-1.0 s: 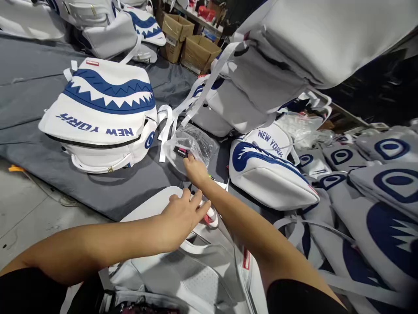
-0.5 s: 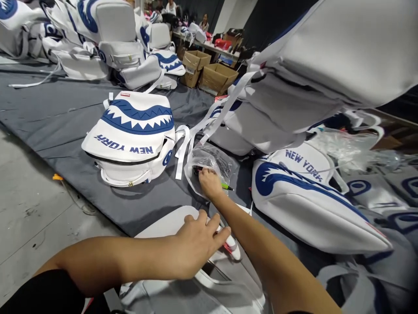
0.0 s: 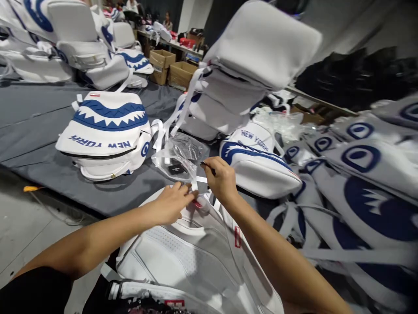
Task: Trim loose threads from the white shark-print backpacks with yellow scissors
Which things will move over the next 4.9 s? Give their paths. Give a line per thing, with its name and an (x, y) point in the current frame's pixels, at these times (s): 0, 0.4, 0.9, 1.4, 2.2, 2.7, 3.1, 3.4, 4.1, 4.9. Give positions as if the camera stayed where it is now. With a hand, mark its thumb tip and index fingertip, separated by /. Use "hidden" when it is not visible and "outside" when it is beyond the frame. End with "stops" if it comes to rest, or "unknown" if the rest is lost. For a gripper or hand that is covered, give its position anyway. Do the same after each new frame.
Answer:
black and pink tag: (206, 166) (212, 195) (187, 223) (170, 185) (188, 201) (204, 215) (207, 226) (197, 227) (176, 219) hidden
yellow-green thread snips: (208, 180) (211, 193) (219, 232) (200, 185) (226, 226) (248, 261) (234, 240) (224, 240) (225, 232) hidden
left hand: (219, 212)/(234, 197) (254, 217)/(260, 194) (237, 218)/(228, 204) (199, 178)/(198, 180) (219, 175)/(220, 165) (225, 226)/(251, 237) (230, 240)/(241, 222) (227, 242)/(235, 240) (200, 232)/(195, 203) (197, 228)/(198, 201)
right hand: (242, 164)/(236, 165) (254, 199)/(250, 202) (242, 233)/(244, 243) (219, 180)/(223, 187) (262, 200)/(248, 195) (275, 225)/(268, 232) (263, 238)/(260, 249) (251, 234)/(245, 233) (228, 230)/(222, 233) (211, 214)/(208, 211)

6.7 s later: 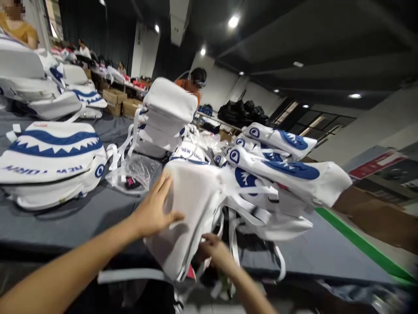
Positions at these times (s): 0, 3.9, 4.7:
white shark-print backpack: (188, 218) (236, 175) (236, 175)
white shark-print backpack: (51, 164) (133, 236) (142, 222)
left hand: (222, 221)/(216, 187) (192, 246)/(195, 237) (200, 200)/(191, 194)
right hand: (235, 242)/(232, 240) (208, 252)/(213, 241) (199, 263)/(199, 248)

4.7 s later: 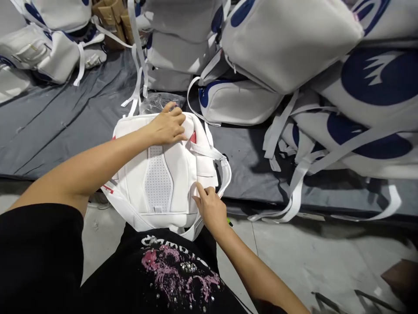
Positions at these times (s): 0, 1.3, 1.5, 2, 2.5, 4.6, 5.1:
white shark-print backpack: (163, 170) (165, 160) (166, 157) (169, 156) (169, 158) hidden hidden
yellow-green thread snips: (229, 223) (224, 169) (224, 168) (216, 170) (218, 171) (225, 163) (214, 162)
left hand: (226, 141)/(215, 136) (225, 163)/(227, 155) (226, 166)/(225, 158) (225, 165)/(223, 168) (224, 164)/(222, 168) unknown
right hand: (234, 198)/(233, 186) (242, 162)/(245, 161) (242, 160)/(242, 166) (234, 163)/(235, 166) (234, 164)/(234, 167) (238, 172)/(240, 153) (215, 182)/(207, 166)

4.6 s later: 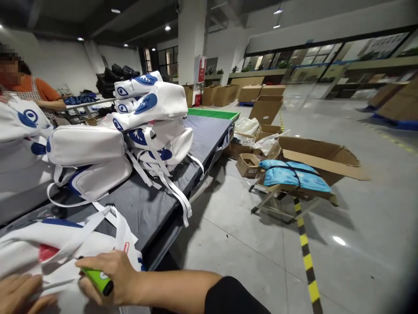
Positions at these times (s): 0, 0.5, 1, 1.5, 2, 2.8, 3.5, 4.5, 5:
yellow-green thread snips: (97, 277) (77, 295) outside outside (107, 267) (93, 268) (96, 297) (90, 312) outside
right hand: (122, 266)/(109, 250) (95, 313)/(70, 311) (105, 308)/(90, 306) (128, 293)/(114, 282) (128, 250)/(120, 229) (129, 252)/(116, 230) (125, 261)/(130, 258) (134, 262)/(127, 273) (134, 262)/(127, 274)

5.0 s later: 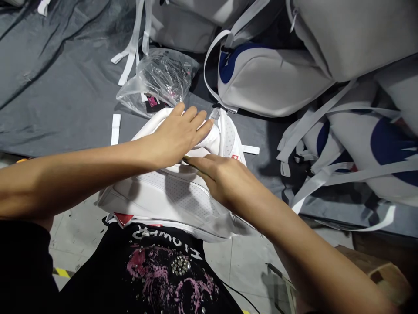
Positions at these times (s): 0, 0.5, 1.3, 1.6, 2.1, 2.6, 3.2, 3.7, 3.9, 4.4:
white shark-print backpack: (178, 181) (175, 182) (177, 183) (180, 187) (184, 195) (188, 191) (192, 191) (197, 191) (196, 191) (198, 194)
yellow-green thread snips: (192, 161) (191, 165) (198, 169) (192, 171) (176, 172) (175, 166) (176, 169) (173, 171) (171, 171) (162, 173)
left hand: (230, 148)/(252, 124) (229, 147)/(252, 125) (229, 148)/(252, 124) (222, 147)/(246, 124) (202, 160)/(222, 109) (195, 156)/(223, 110) (192, 153)/(223, 109) (186, 150)/(220, 103) (188, 148)/(220, 101) (189, 150)/(219, 106)
right hand: (239, 173)/(225, 169) (239, 173)/(226, 169) (237, 172)/(228, 168) (229, 174)/(221, 163) (214, 172)/(210, 160) (214, 167)/(209, 156) (216, 170)/(209, 160) (212, 172)/(204, 160) (212, 171)/(202, 159) (209, 172)/(197, 159)

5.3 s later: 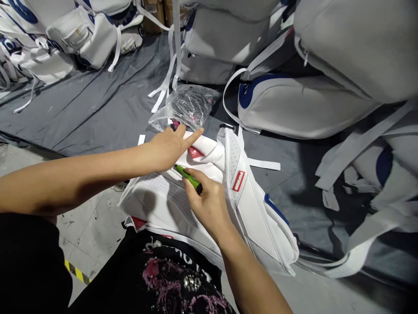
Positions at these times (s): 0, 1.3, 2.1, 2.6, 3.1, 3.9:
white shark-print backpack: (208, 201) (204, 201) (174, 218) (169, 198) (167, 198) (172, 215)
black and pink tag: hidden hidden hidden (189, 143) (209, 144) (155, 178)
yellow-green thread snips: (188, 178) (189, 177) (221, 119) hidden hidden hidden
clear plastic bag of tags: (187, 107) (187, 107) (187, 107) (187, 107) (192, 125) (185, 131)
left hand: (210, 162)/(239, 128) (211, 156)/(238, 130) (167, 172)/(188, 144) (173, 164)/(194, 147) (169, 165)/(193, 147) (174, 166)/(189, 140)
right hand: (225, 179)/(220, 170) (226, 182)/(217, 171) (239, 105)/(231, 91) (218, 131)/(227, 123) (243, 128)/(247, 126) (192, 166)/(191, 166)

